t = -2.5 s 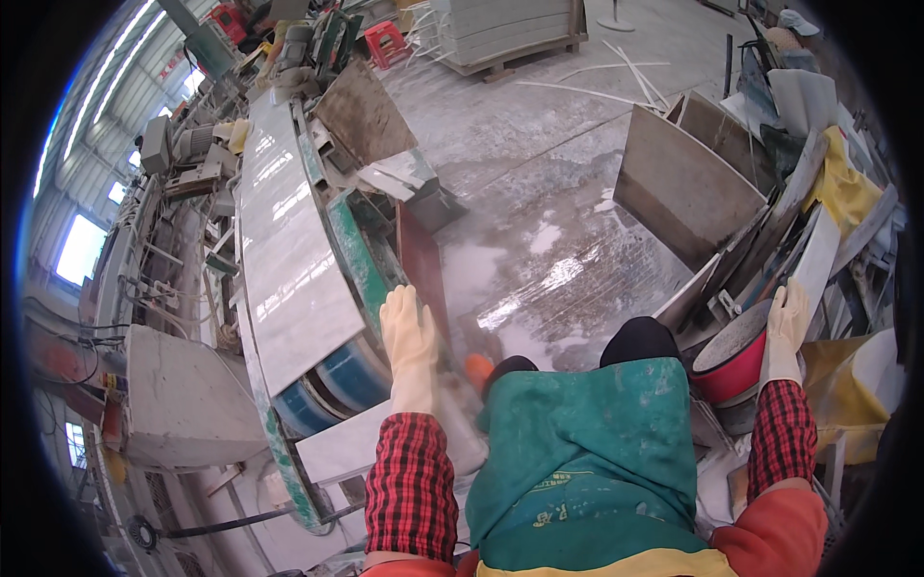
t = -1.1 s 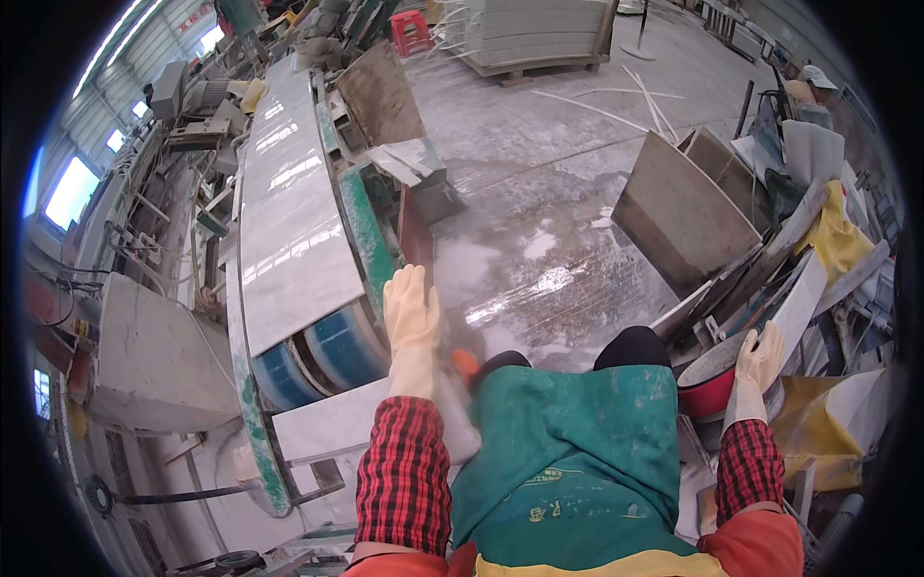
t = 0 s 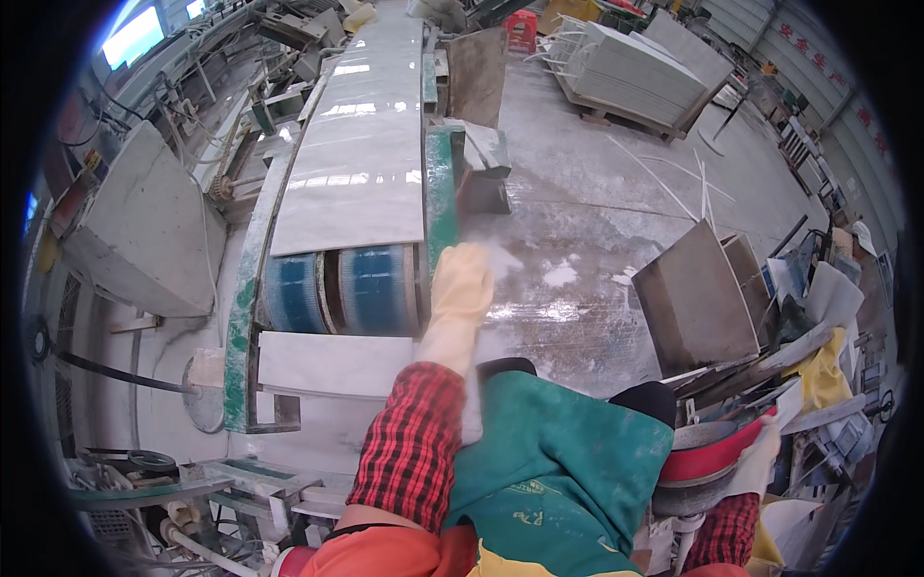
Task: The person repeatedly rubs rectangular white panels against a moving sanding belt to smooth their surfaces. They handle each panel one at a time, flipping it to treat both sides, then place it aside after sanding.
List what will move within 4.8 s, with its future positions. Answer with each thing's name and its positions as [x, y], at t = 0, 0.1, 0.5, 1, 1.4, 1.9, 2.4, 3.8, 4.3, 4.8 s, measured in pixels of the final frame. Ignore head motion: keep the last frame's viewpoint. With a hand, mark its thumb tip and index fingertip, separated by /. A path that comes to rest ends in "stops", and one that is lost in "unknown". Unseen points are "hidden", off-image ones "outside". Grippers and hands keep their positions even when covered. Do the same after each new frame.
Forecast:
white rectangular panel: [781, 410] [786, 411] [732, 312] [638, 290] [584, 246] [333, 272] [342, 257] [340, 253] [344, 254] [361, 230]
left hand: [484, 271]/[483, 260] [485, 272]/[485, 260] [546, 288]/[547, 268] [624, 286]/[622, 291] [553, 242]/[552, 235] [307, 283]/[309, 273] [316, 274]/[319, 267] [315, 263]/[314, 280] [324, 274]/[334, 281] [479, 274]/[479, 245]
right hand: [764, 413]/[765, 416] [790, 406]/[783, 411] [743, 335]/[730, 327] [628, 353]/[633, 314] [651, 321]/[672, 288] [649, 310]/[657, 290] [648, 313]/[653, 295] [653, 320]/[655, 301] [708, 335]/[714, 322] [746, 417]/[759, 420]

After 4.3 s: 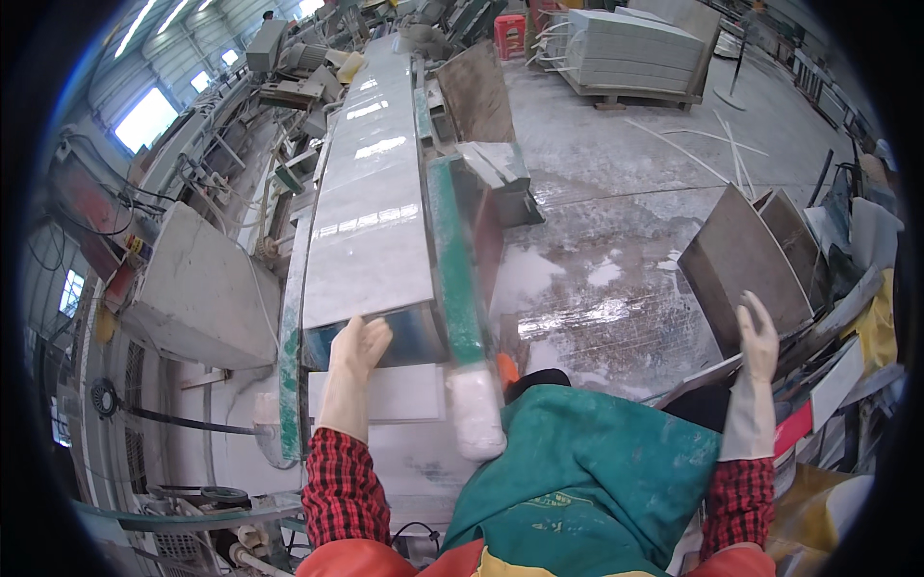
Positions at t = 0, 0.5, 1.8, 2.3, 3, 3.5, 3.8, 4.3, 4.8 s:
white rectangular panel: [368, 296] [371, 268] stops
white rectangular panel: [836, 384] [834, 383] [840, 381] [841, 382] [838, 386] [835, 390] [828, 396] [851, 321] [675, 321]
left hand: [356, 316]/[368, 321] [491, 294]/[485, 266] [485, 298]/[485, 273] [490, 298]/[488, 271] [490, 296]/[488, 273] [491, 295]/[489, 274] [498, 296]/[494, 274] [493, 294]/[492, 277] [485, 298]/[487, 275]
right hand: [745, 312]/[750, 296] [805, 394]/[820, 393] [805, 393]/[820, 391] [802, 396]/[817, 393] [797, 398]/[810, 397] [792, 402]/[808, 401] [787, 412]/[811, 416] [832, 330]/[826, 338] [669, 318]/[666, 324]

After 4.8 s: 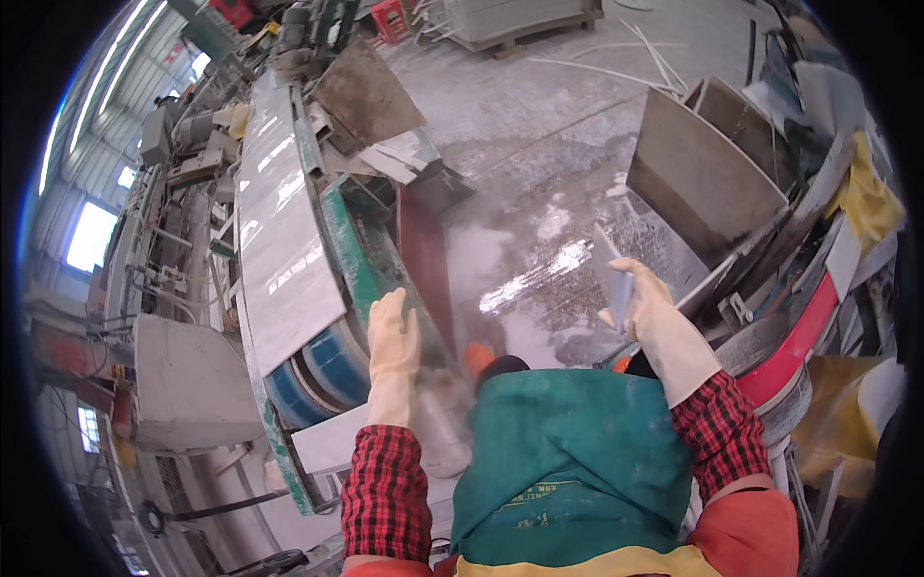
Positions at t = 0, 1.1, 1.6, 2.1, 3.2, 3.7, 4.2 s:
white rectangular panel: [612, 274] [299, 350] [318, 359] [315, 351] [312, 345] [301, 341] [301, 341]
white rectangular panel: [843, 257] [843, 257] [843, 257] [843, 257] [843, 257] [839, 276] [839, 266]
left hand: [410, 313]/[402, 291] [300, 366]/[304, 353] [319, 371]/[318, 364] [318, 359]/[317, 353] [318, 353]/[332, 376] [413, 314]/[395, 289] [407, 319]/[395, 296]
right hand: [612, 266]/[615, 269] [586, 254]/[589, 221] [584, 266]/[586, 239] [579, 264]/[580, 238] [608, 249]/[610, 225] [795, 270]/[811, 258] [811, 272]/[816, 269]

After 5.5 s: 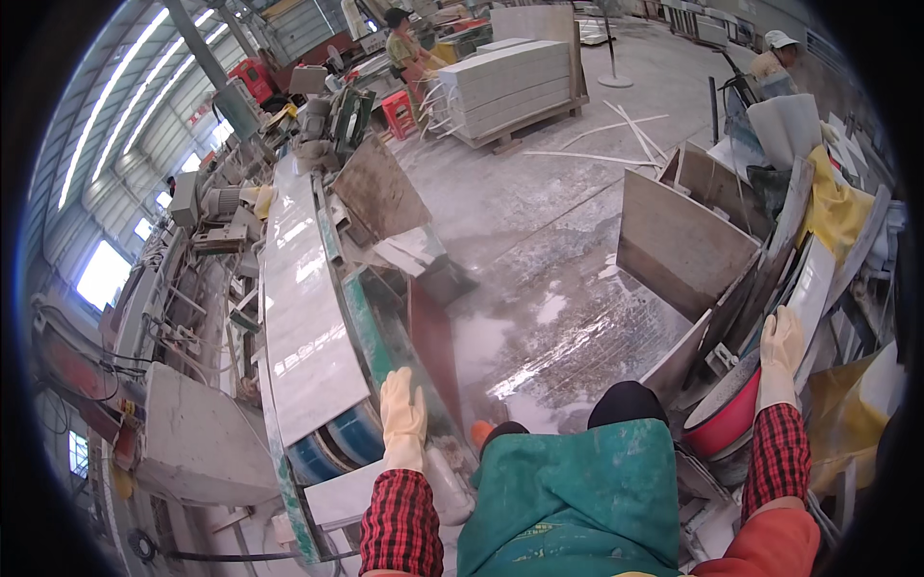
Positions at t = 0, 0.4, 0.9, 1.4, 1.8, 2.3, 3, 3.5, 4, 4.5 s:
white rectangular panel: [806, 299] [803, 301] [803, 305] [802, 311] [798, 316] [798, 308] [678, 266] [583, 327] [549, 294] [329, 391]
left hand: [417, 390]/[408, 371] [418, 390]/[408, 371] [419, 388]/[409, 371] [420, 388]/[410, 371] [421, 387]/[411, 370] [419, 386]/[411, 376] [420, 387]/[412, 374] [438, 385]/[438, 365] [532, 308]/[535, 305] [318, 408]/[322, 398]
right hand: [774, 318]/[782, 309] [772, 323]/[780, 312] [772, 332]/[777, 317] [771, 336]/[774, 321] [767, 340]/[774, 323] [764, 350]/[793, 334] [694, 258]/[695, 262] [583, 335]/[587, 332] [566, 360]/[564, 320] [583, 324]/[590, 297]

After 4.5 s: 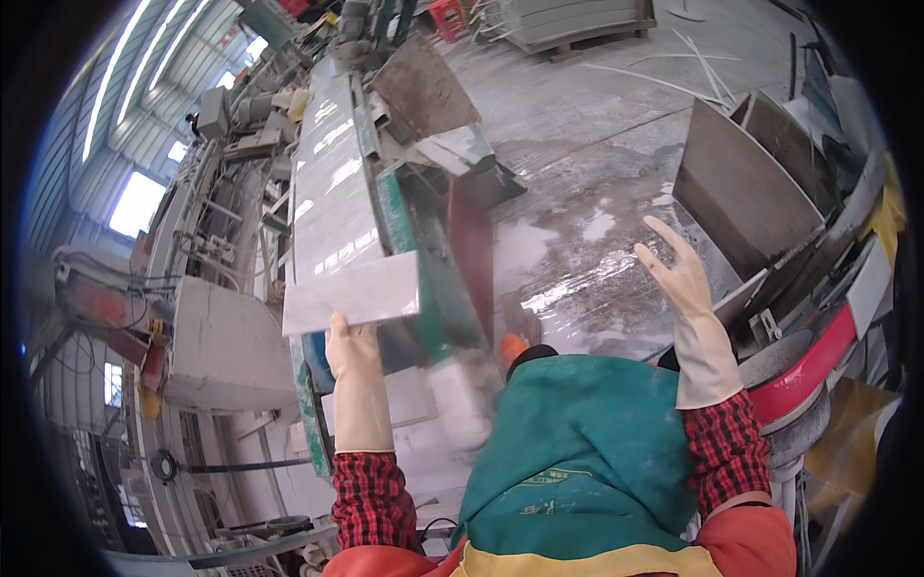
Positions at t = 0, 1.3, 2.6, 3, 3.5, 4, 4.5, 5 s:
white rectangular panel: [351, 294] [353, 321] [345, 305] stops
white rectangular panel: [869, 288] [869, 288] [866, 298] [862, 298] [861, 298] [859, 301] stops
left hand: [339, 312]/[345, 301] [351, 330]/[362, 339] [448, 290]/[439, 268] [448, 289]/[439, 268] stops
right hand: [639, 250]/[649, 221] [626, 261]/[628, 237] [840, 309]/[847, 312] [836, 310]/[849, 302] [834, 316]/[847, 307] [829, 319]/[844, 311] [825, 322]/[841, 315] [822, 327]/[838, 319]

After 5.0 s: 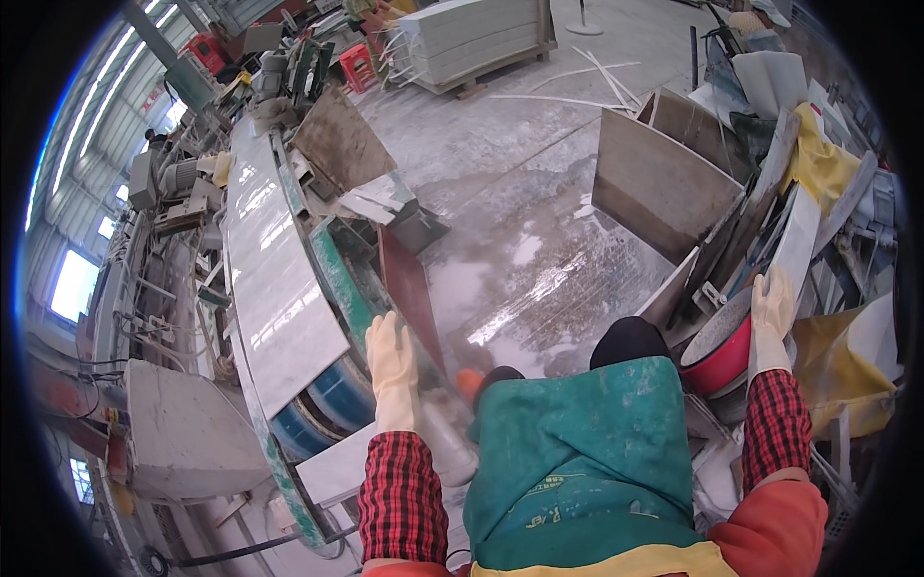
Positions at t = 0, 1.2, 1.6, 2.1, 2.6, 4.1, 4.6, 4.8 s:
white rectangular panel: [793, 248] [707, 194] [583, 267] [545, 232] [505, 250] [313, 388] stops
left hand: [405, 331]/[393, 314] [408, 327]/[398, 314] [406, 334]/[393, 317] [517, 233]/[529, 241] [499, 255]/[499, 247] [306, 401]/[309, 393] [307, 395]/[312, 389] [307, 395]/[320, 393]
right hand: [763, 278]/[777, 267] [728, 186]/[721, 188] [601, 259]/[596, 265] [569, 291]/[559, 253] [569, 303]/[557, 250] [568, 263]/[567, 242] stops

